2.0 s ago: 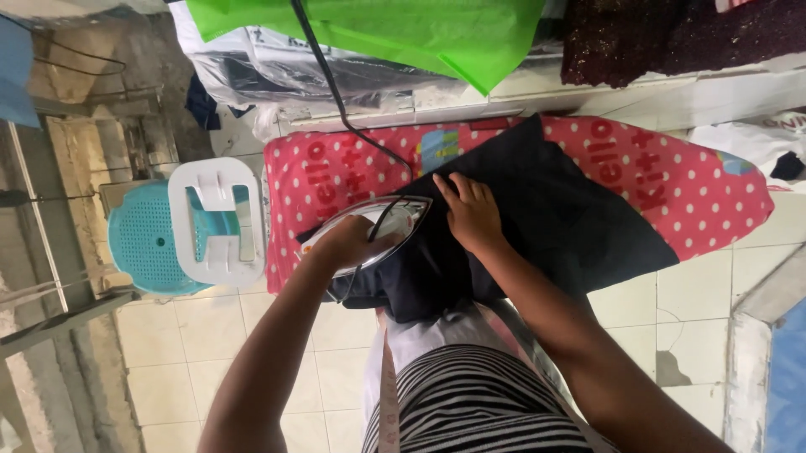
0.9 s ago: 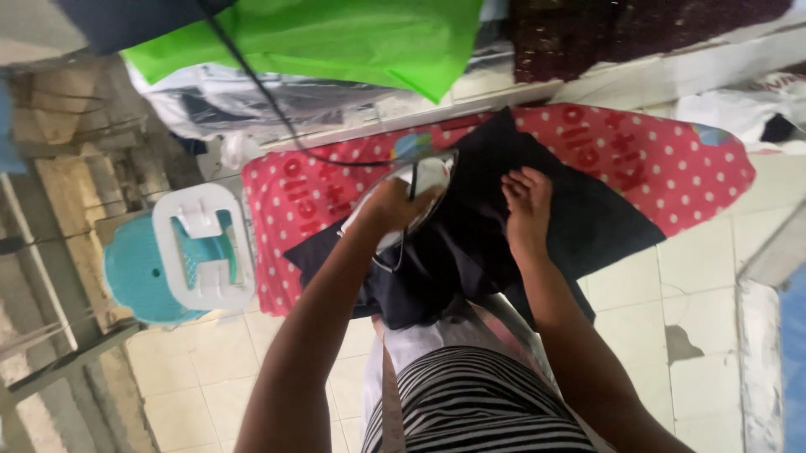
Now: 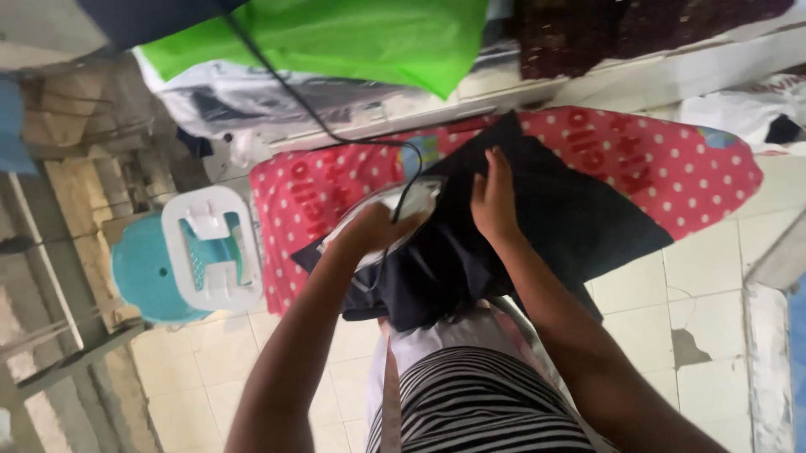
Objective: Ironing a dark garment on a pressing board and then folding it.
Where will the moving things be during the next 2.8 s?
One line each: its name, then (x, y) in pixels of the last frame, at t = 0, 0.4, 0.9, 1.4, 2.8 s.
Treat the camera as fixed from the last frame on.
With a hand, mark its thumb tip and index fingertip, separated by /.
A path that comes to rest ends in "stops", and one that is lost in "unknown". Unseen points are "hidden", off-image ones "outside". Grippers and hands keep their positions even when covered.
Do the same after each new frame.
white corded clothes iron: (388, 220) (302, 281) (364, 231) (478, 154) (211, 264)
left hand: (425, 217)/(390, 229) (327, 287)/(299, 308) (399, 234)/(368, 249) (549, 139)/(507, 144) (201, 245)/(209, 273)
right hand: (481, 175)/(490, 149) (438, 159)/(476, 129) (481, 151)/(506, 128) (643, 222)/(665, 202) (368, 229)/(372, 189)

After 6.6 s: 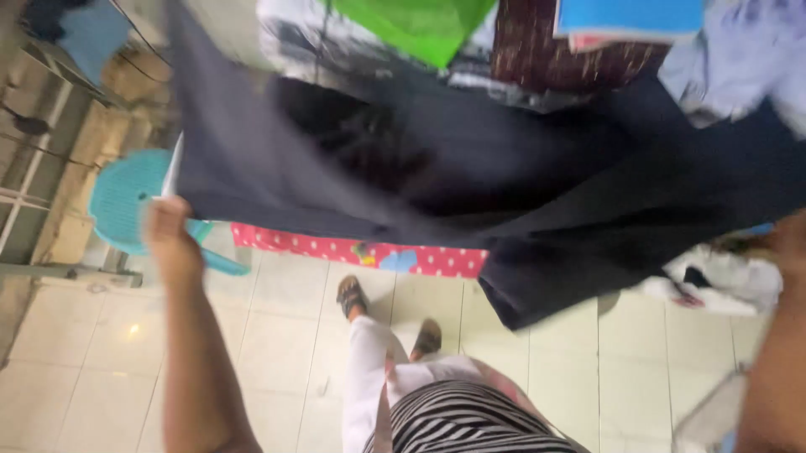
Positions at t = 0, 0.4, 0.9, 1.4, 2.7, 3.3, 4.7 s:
dark navy garment: (466, 170) (462, 204) (465, 215) (462, 225) (454, 213) (469, 191) (474, 220)
left hand: (175, 203)/(175, 201) (272, 252)/(271, 249) (246, 236)/(244, 244) (260, 250)/(255, 252) (287, 217)/(269, 200) (355, 143)/(367, 112) (381, 182)/(363, 168)
right hand: (773, 199)/(739, 197) (660, 261)/(660, 265) (643, 219)/(656, 218) (557, 317)/(579, 321) (610, 273)/(617, 280) (610, 176)/(633, 168) (632, 204)/(631, 214)

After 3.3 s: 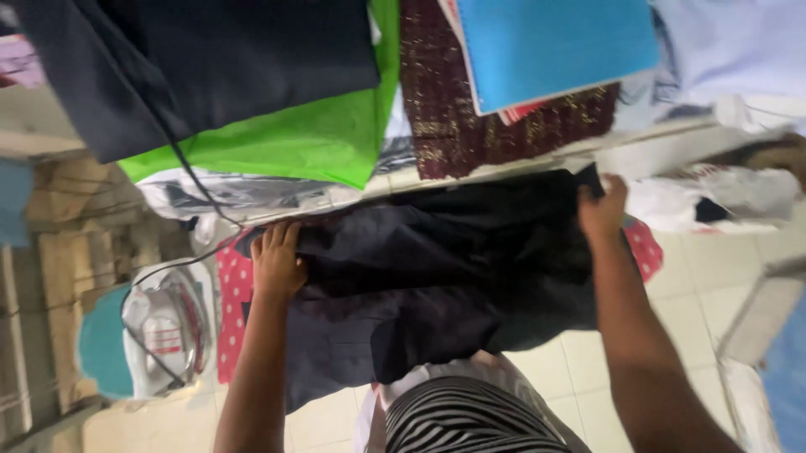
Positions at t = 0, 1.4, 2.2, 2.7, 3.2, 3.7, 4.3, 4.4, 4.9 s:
dark navy garment: (435, 274) (451, 302) (443, 291) (448, 296) (437, 297) (433, 303) (444, 278) (444, 275) (432, 278)
left hand: (297, 262)/(297, 226) (343, 276)/(320, 265) (232, 339)/(246, 344) (243, 303)/(244, 303) (256, 267)/(256, 271) (234, 325)/(221, 320) (278, 264)/(263, 254) (284, 264)/(276, 255) (255, 274)/(247, 267)
right hand: (582, 189)/(605, 175) (614, 241)/(616, 242) (624, 241)/(619, 241) (632, 270)/(626, 253) (627, 257)/(646, 251) (516, 189)/(535, 185) (486, 251)/(491, 236) (443, 288)/(444, 263) (439, 295)/(435, 264)

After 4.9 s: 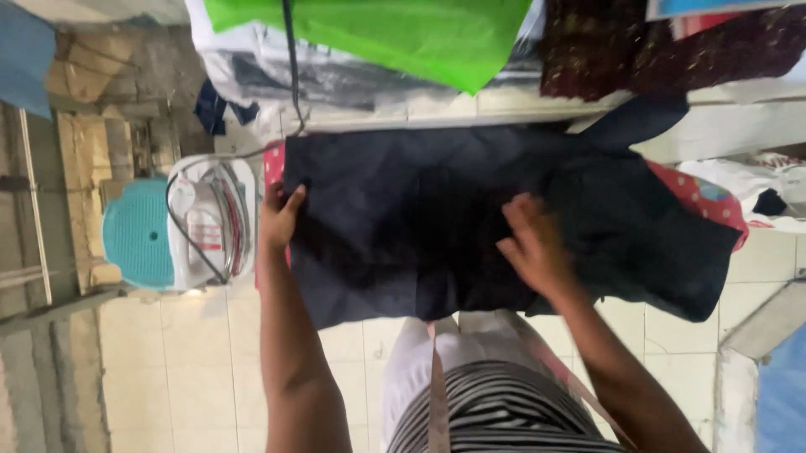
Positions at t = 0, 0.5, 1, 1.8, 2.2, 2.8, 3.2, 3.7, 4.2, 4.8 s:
dark navy garment: (491, 224) (487, 227) (477, 229) (484, 219) (488, 220) (487, 219) (487, 219) (475, 227) (472, 220) (493, 212)
left hand: (305, 187)/(295, 179) (311, 203)/(297, 197) (302, 194)/(283, 198) (310, 207)/(285, 205) (349, 187)/(316, 181) (652, 225)/(678, 189) (662, 280)/(675, 234) (656, 284)/(665, 240) (496, 254)/(489, 225) (351, 263)/(334, 251)
right hand: (504, 242)/(508, 209) (714, 268)/(714, 250) (720, 250)/(713, 243) (695, 220)/(690, 243) (714, 325)/(718, 282) (674, 266)/(684, 271) (669, 249)/(668, 255) (674, 220)/(696, 220) (685, 218)/(720, 215) (680, 225)/(706, 223)

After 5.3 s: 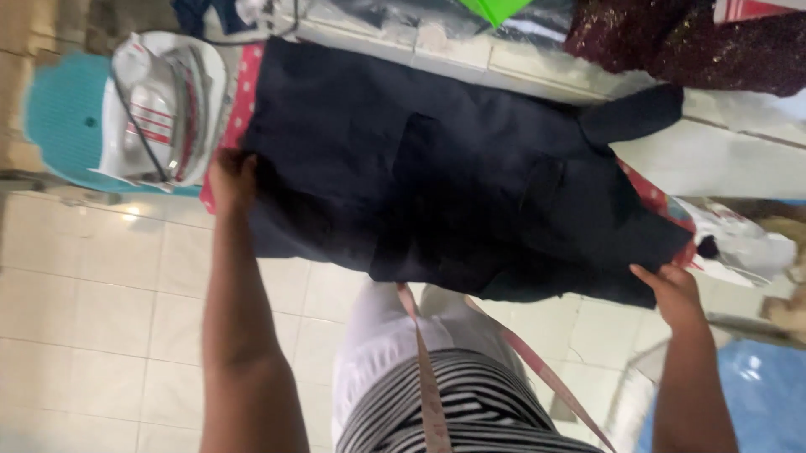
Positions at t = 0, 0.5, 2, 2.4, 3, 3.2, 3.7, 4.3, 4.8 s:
dark navy garment: (453, 182) (447, 190) (457, 196) (499, 235) (512, 129) (473, 202) (489, 218) (458, 203) (456, 195)
left hand: (254, 158)/(244, 156) (261, 160)/(249, 151) (244, 172)/(218, 134) (157, 171)/(163, 149) (115, 125)/(112, 110) (223, 214)/(225, 205) (265, 210)/(243, 194) (279, 185)/(255, 172) (272, 129)/(248, 112)
right hand: (631, 267)/(656, 284) (620, 269)/(641, 286) (660, 268)/(665, 264) (782, 305)/(782, 280) unknown

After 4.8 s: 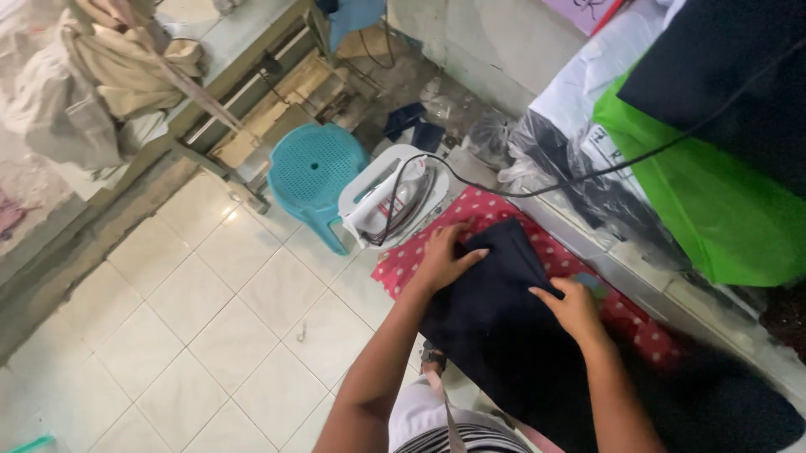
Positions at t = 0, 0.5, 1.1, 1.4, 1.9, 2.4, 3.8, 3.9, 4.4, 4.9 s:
dark navy garment: (592, 377) (623, 392) (625, 399) (622, 391) (621, 391) (600, 397) (621, 425) (649, 437) (683, 450) outside
left hand: (485, 254)/(468, 232) (481, 328)/(467, 312) (466, 315)/(485, 291) (469, 325)/(497, 275) (473, 279)/(465, 269) (459, 265)/(444, 253) (751, 373)/(753, 365) (787, 406)/(776, 386) (723, 399)/(723, 383) (784, 448)/(772, 427)
right hand: (533, 291)/(550, 295) (526, 342)/(530, 318) (518, 334)/(524, 317) (519, 324)/(524, 312) (518, 284)/(529, 265) (581, 369)/(610, 353) outside outside outside outside/(800, 431)

